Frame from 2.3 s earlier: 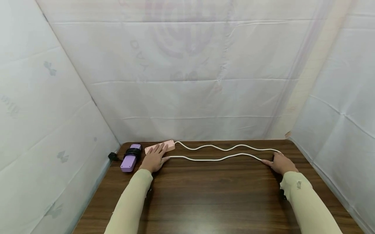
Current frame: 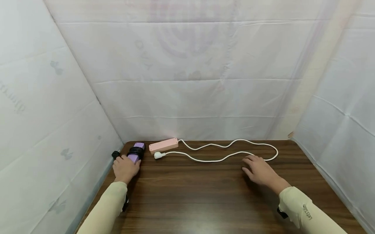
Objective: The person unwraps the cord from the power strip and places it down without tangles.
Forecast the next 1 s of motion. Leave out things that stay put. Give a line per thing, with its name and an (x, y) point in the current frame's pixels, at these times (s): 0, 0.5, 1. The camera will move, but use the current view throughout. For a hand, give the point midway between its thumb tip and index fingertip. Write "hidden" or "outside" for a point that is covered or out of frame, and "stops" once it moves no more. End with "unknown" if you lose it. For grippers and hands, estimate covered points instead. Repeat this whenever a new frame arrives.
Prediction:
purple power strip with black cord: (135, 155) (132, 152) (122, 136)
left hand: (126, 160) (125, 159) (121, 147)

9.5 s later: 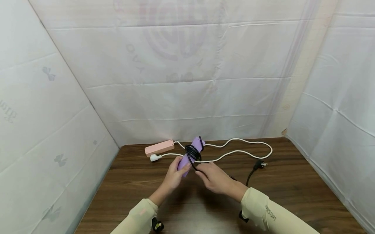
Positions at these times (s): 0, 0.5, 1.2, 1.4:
right hand: (192, 175) (197, 164) (208, 157) (209, 158)

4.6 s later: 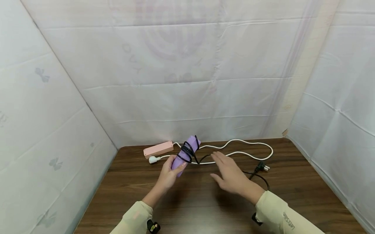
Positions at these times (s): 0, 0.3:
right hand: (207, 165) (193, 167)

